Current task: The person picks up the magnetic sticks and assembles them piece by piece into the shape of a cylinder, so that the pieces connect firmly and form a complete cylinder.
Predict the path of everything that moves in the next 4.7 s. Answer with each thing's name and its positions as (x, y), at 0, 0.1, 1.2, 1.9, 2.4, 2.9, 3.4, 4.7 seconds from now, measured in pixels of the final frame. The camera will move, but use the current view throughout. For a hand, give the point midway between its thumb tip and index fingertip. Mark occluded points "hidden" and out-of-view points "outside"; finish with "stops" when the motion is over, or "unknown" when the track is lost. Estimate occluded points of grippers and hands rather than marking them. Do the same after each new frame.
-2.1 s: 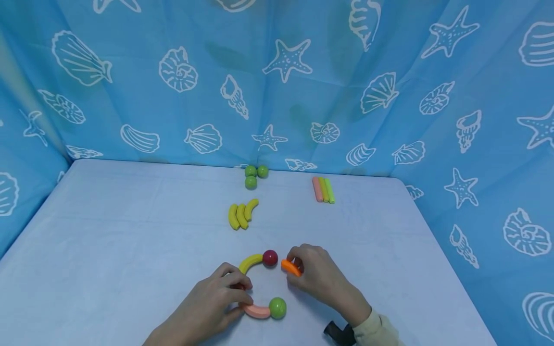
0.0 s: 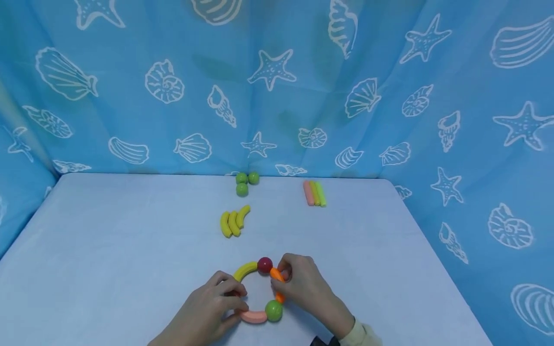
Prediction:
left hand: (253, 309) (254, 309) (254, 312) (255, 310) (251, 304) (246, 297) stops
right hand: (278, 274) (279, 274) (281, 276) (279, 273) (276, 268) (276, 266) (276, 265) (325, 232)

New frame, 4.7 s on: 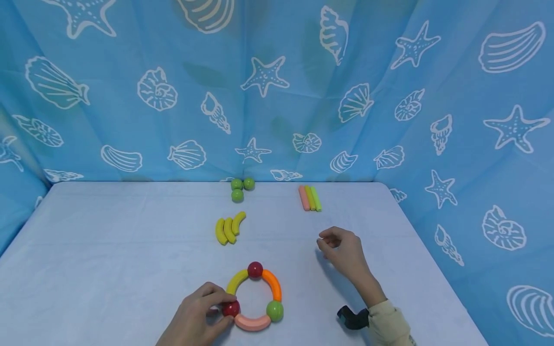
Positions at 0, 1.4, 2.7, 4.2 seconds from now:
right hand: (321, 237) (329, 209) (323, 195) (323, 196)

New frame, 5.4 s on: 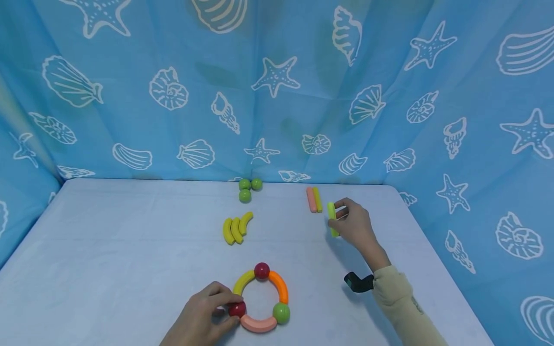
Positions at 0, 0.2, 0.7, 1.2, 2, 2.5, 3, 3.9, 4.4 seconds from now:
lime green straight magnetic stick: (333, 219) (332, 223) (326, 234) (316, 240) (298, 246) (287, 247) (276, 248) (263, 252) (263, 254)
right hand: (334, 212) (333, 216) (327, 227) (318, 233) (301, 240) (290, 241) (278, 243) (266, 248) (266, 250)

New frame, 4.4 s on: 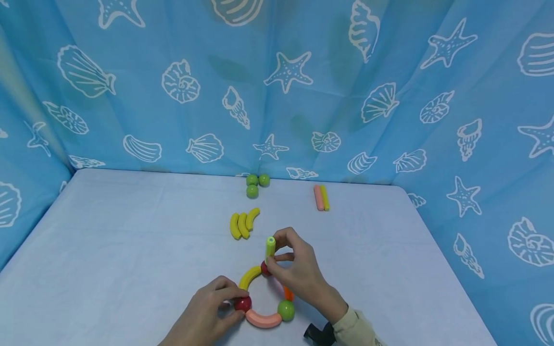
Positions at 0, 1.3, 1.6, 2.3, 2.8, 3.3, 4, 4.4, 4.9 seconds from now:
right hand: (273, 246) (277, 251) (277, 252) (290, 250) (316, 234) (332, 222) (337, 206) (339, 197) (335, 193)

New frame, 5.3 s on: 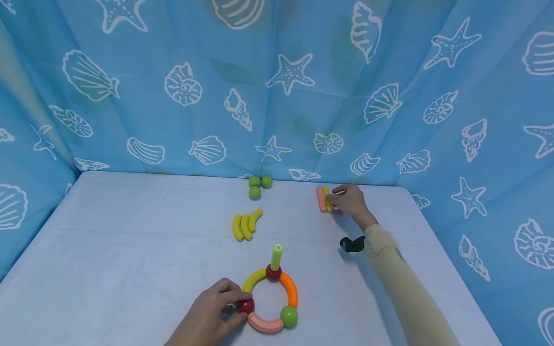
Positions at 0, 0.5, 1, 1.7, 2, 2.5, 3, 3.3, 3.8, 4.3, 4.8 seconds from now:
yellow straight magnetic stick: (328, 199) (329, 200) (333, 204) (341, 209) (340, 215) (339, 224) (341, 239) (338, 251) (328, 276) (321, 298) (305, 326)
right hand: (333, 193) (332, 195) (335, 200) (342, 203) (342, 208) (343, 217) (344, 232) (340, 243) (329, 268) (321, 289) (305, 316)

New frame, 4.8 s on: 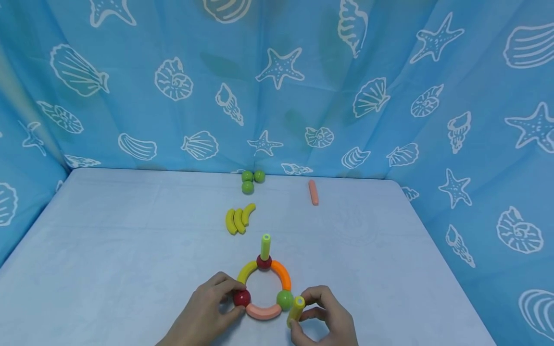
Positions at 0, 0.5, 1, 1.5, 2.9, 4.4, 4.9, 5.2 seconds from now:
yellow straight magnetic stick: (295, 310) (273, 323) (253, 312) (245, 297) (243, 289) stops
right hand: (297, 303) (273, 314) (257, 306) (247, 293) (248, 284) (261, 320) (291, 324) (307, 314)

